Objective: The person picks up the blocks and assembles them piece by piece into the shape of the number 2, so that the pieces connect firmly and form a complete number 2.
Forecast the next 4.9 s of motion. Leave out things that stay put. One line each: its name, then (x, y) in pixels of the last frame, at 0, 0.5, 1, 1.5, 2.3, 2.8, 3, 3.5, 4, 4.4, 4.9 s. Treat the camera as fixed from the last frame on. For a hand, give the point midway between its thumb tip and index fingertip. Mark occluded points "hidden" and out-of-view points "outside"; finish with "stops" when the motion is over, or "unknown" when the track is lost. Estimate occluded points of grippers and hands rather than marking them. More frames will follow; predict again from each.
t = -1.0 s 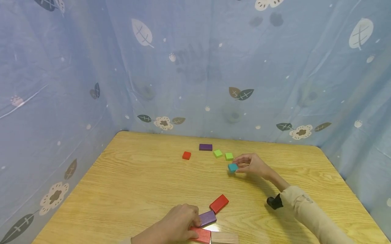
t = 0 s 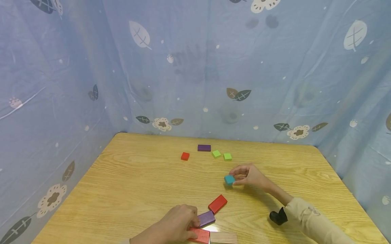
teal square block: (229, 180) (226, 185) (226, 187) (226, 191) stops
right hand: (233, 181) (229, 186) (229, 189) (227, 194) (227, 195) (227, 194) (227, 194) (227, 195) (235, 170) (234, 157) (235, 147)

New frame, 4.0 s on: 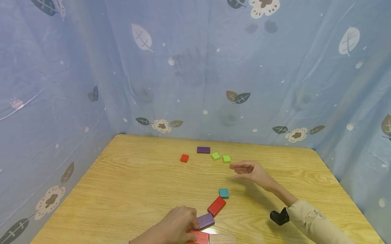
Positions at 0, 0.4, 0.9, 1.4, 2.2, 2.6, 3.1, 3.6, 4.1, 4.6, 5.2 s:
lime green square block: (227, 159) (227, 159) (227, 159) (227, 159) (227, 159) (226, 159) (230, 156) (226, 156) (223, 164) (221, 176) (223, 181)
right hand: (235, 172) (234, 159) (234, 149) (235, 150) (230, 159) (226, 161) (230, 157) (226, 158) (223, 167) (222, 179) (223, 183)

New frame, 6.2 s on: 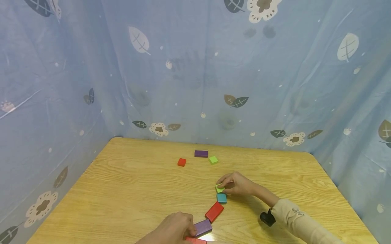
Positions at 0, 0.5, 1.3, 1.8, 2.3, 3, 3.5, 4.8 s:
right hand: (221, 192) (220, 191) (219, 192) (223, 182) (229, 155) (229, 150) (219, 151) (215, 159)

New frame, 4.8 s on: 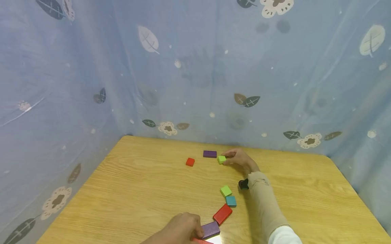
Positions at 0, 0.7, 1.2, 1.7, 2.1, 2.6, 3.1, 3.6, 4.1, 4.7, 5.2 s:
lime green square block: (222, 159) (231, 149) (231, 150) (228, 157) (221, 166) (219, 172) (217, 173) (217, 176) (217, 178) (216, 181) (216, 184)
right hand: (224, 160) (233, 152) (233, 153) (230, 160) (223, 167) (221, 173) (219, 175) (219, 177) (220, 180) (219, 183) (219, 184)

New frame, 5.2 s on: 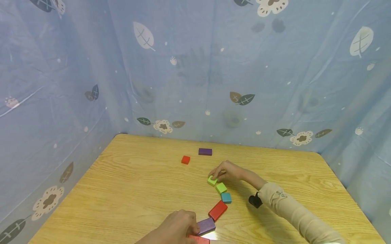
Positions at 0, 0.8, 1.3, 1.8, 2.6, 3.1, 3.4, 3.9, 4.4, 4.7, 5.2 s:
right hand: (215, 182) (216, 183) (219, 159) (219, 141) (213, 149) (208, 152) (209, 153) (214, 148) (211, 151) (209, 154) (207, 160)

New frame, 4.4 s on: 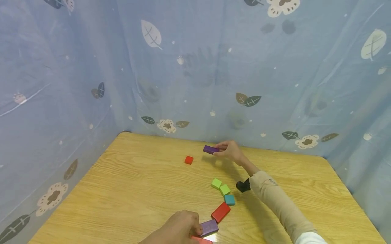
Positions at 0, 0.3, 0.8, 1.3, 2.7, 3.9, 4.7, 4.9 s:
dark purple rectangular block: (211, 150) (209, 153) (207, 159) (204, 164) (201, 175) (202, 180) stops
right hand: (215, 152) (214, 155) (211, 161) (208, 166) (204, 178) (206, 183) stops

